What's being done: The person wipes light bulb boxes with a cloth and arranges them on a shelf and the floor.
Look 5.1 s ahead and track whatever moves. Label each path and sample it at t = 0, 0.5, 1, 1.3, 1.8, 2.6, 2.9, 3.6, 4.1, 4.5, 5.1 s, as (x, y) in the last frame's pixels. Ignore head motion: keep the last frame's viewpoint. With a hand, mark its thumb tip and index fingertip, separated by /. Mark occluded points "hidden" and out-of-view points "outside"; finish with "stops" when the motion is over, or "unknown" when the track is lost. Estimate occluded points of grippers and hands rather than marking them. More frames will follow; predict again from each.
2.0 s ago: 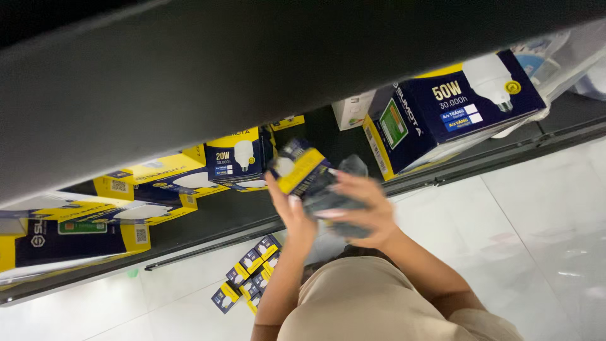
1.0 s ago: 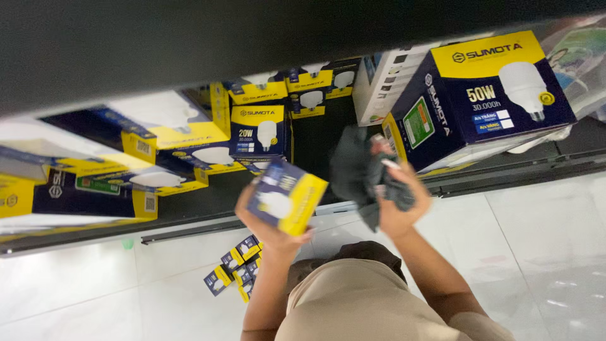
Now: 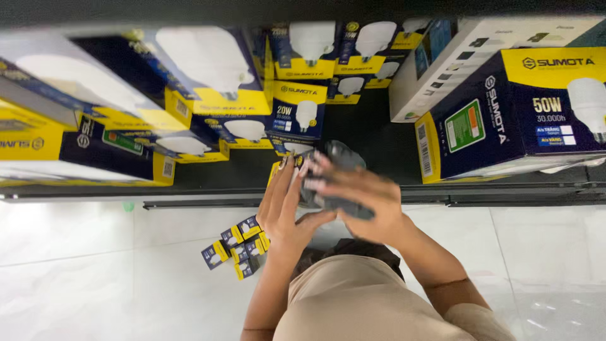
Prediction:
dark grey cloth: (339, 180) (282, 223) (248, 259) (264, 275) (265, 284) (259, 274) (258, 281) (375, 218) (363, 199) (355, 186) (356, 187)
small navy and yellow bulb box: (294, 178) (259, 213) (243, 265) (258, 271) (259, 274) (253, 284) stops
left hand: (331, 202)/(300, 173) (260, 233)/(223, 214) (238, 277)/(212, 264) (251, 285)/(233, 267) (245, 274)/(244, 273) (237, 279)/(235, 279) (235, 277)/(232, 273) (351, 236)/(337, 212) (375, 198)/(346, 169) (379, 191)/(340, 157) (381, 187)/(354, 160)
right hand: (335, 207)/(322, 186) (286, 235)/(278, 221) (238, 264)/(237, 251) (254, 272)/(255, 265) (257, 274)/(260, 273) (256, 268)/(258, 262) (255, 280)/(252, 264) (372, 197)/(391, 173) (348, 157)/(353, 158) (352, 168)/(362, 157) (362, 164)/(366, 156)

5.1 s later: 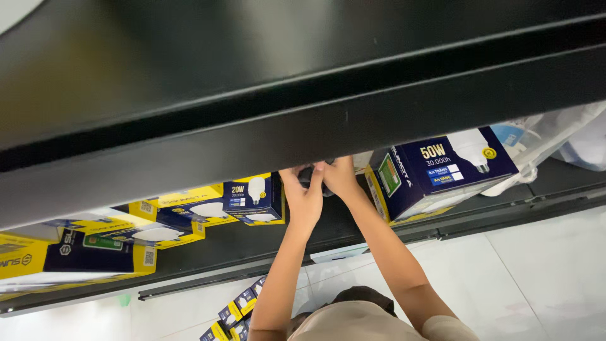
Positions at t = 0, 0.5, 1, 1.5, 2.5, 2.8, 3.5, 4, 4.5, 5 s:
dark grey cloth: (311, 177) hidden hidden hidden hidden (345, 197) (334, 189) (320, 210) (329, 218) (346, 216)
navy and yellow 15W bulb box: hidden hidden hidden hidden (329, 171) (300, 186) (303, 204) (304, 210) (308, 218) (319, 222)
left hand: (322, 166)/(301, 151) (322, 167)/(319, 161) (315, 166)/(300, 154) (311, 167)/(298, 159) (321, 197)/(280, 182) (326, 202)/(275, 183) (327, 219)/(283, 199) (327, 216)/(305, 200) (336, 224)/(302, 207) (335, 229)/(316, 209)
right hand: (311, 158)/(314, 152) (314, 153)/(316, 149) (317, 145)/(320, 142) (312, 158)/(315, 150) (315, 183)/(344, 151) (331, 217)/(343, 178) (365, 158)/(343, 162) (308, 229)/(308, 206) (325, 226)/(316, 208) (327, 207)/(329, 190)

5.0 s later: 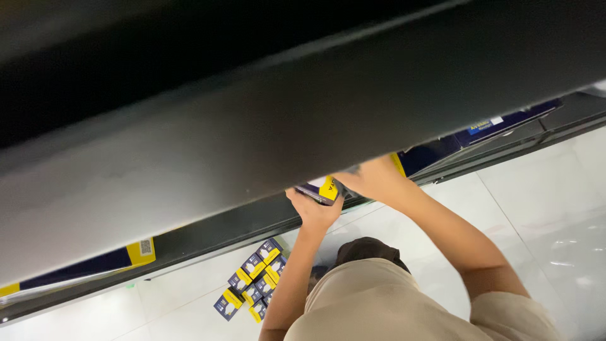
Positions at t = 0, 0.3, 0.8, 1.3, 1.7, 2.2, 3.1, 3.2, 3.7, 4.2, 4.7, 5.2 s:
dark grey cloth: (351, 182) (337, 200) (342, 179) (337, 186) (339, 180) (377, 169) (338, 191) (339, 191) (327, 211) (328, 159) (336, 199) (347, 190)
navy and yellow 15W bulb box: (320, 189) (316, 176) (317, 180) (323, 185) (325, 179) (330, 181) (317, 175) (317, 174) (311, 171) (300, 170) (316, 197) (324, 188)
left hand: (338, 194)/(315, 175) (333, 189)/(301, 169) (336, 181)/(310, 164) (319, 183)/(314, 180) (325, 175)/(317, 166) (350, 175)/(323, 138) (325, 161)/(318, 137) (326, 159)/(318, 134) (316, 150)/(314, 134) (300, 166)/(284, 152) (307, 190)/(306, 185) (315, 187)/(312, 170)
right hand: (328, 175)/(327, 154) (335, 219)/(326, 203) (333, 173)/(333, 158) (330, 171)/(328, 169) (328, 171)/(326, 161) (370, 166)/(379, 144) (337, 184)/(338, 161) (332, 197)/(334, 163) (333, 205)/(332, 182) (323, 152)/(323, 131) (324, 184)/(325, 177) (344, 175)/(340, 177)

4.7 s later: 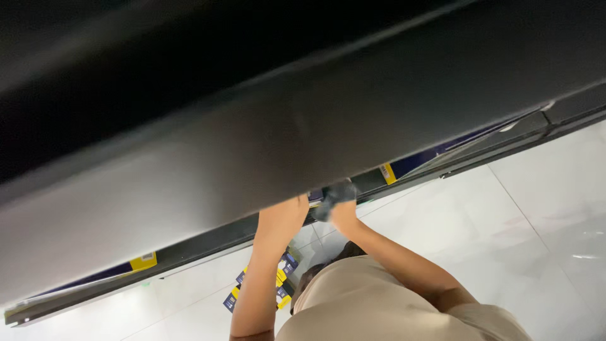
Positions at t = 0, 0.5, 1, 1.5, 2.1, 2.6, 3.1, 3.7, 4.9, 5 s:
dark grey cloth: (334, 199) (345, 189) (333, 182) (321, 189) (330, 191) (354, 181) (361, 168) (351, 178) (374, 195) (373, 189)
navy and yellow 15W bulb box: (312, 197) (319, 188) (302, 170) (292, 160) (303, 160) (306, 167) (314, 163) (313, 178) (324, 193) (320, 179)
left hand: (302, 190)/(301, 185) (310, 187)/(308, 169) (323, 173)/(298, 145) (292, 163)/(286, 139) (301, 161)/(289, 132) (339, 181)/(289, 144) (323, 174)/(310, 149) (323, 177)/(314, 166) (351, 205)/(318, 179) (349, 197)/(290, 176)
right hand: (322, 183)/(323, 177) (342, 174)/(338, 177) (325, 164)/(341, 136) (329, 174)/(329, 148) (326, 172)/(330, 149) (378, 169)/(374, 149) (376, 164)/(382, 147) (357, 167)/(371, 145) (392, 156)/(374, 154) (400, 164)/(375, 164)

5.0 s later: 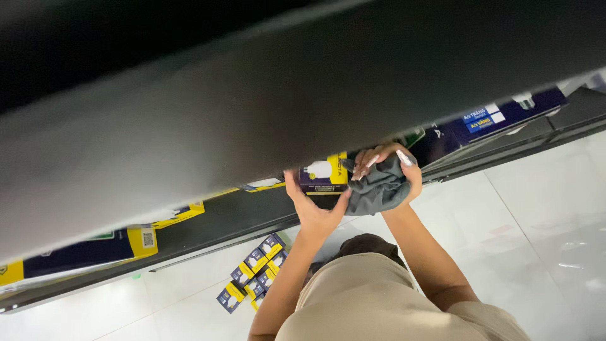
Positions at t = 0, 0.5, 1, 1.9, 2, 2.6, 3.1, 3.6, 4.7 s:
dark grey cloth: (377, 186) (367, 180) (341, 157) (379, 213) (374, 216) (362, 144) (360, 167) (350, 209) (300, 302)
navy and yellow 15W bulb box: (323, 174) (328, 174) (370, 196) (340, 189) (335, 187) (332, 187) (329, 192) (309, 222) (267, 310)
left hand: (351, 193)/(294, 170) (350, 197)/(292, 170) (380, 230)/(333, 179) (355, 228)/(298, 179) (352, 224)/(294, 179) (347, 219)/(298, 171) (330, 224)/(280, 175) (314, 246)/(269, 205) (275, 333)/(238, 313)
right hand: (406, 161)/(381, 161) (379, 156)/(375, 135) (350, 154)/(333, 148) (356, 169)/(348, 167) (365, 163)/(355, 159) (365, 145)/(371, 124) (350, 173)/(347, 163) (339, 190)/(333, 181) (287, 313)/(270, 287)

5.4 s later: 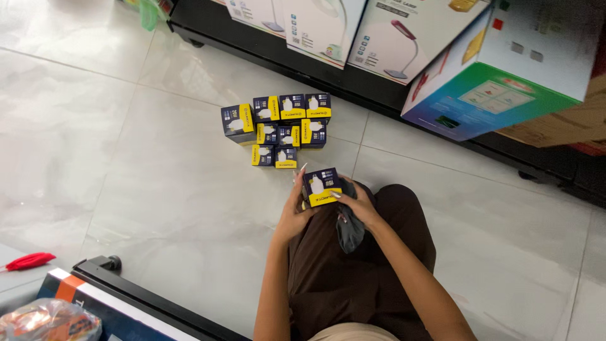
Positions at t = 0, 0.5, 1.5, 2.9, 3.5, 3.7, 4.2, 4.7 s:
dark grey cloth: (348, 218) (315, 210) (331, 198) (359, 186) (521, 213) outside hidden hidden
navy and yellow 15W bulb box: (322, 188) (277, 186) (306, 162) (322, 151) hidden hidden hidden hidden
left hand: (320, 211)/(301, 170) (271, 186)/(263, 169) (307, 175)/(294, 171) (332, 169)/(329, 161) (477, 161)/(469, 137) outside unknown
right hand: (336, 194)/(336, 177) (286, 195)/(290, 181) (320, 173)/(325, 172) (358, 160)/(354, 156) (542, 173)/(526, 147) outside unknown

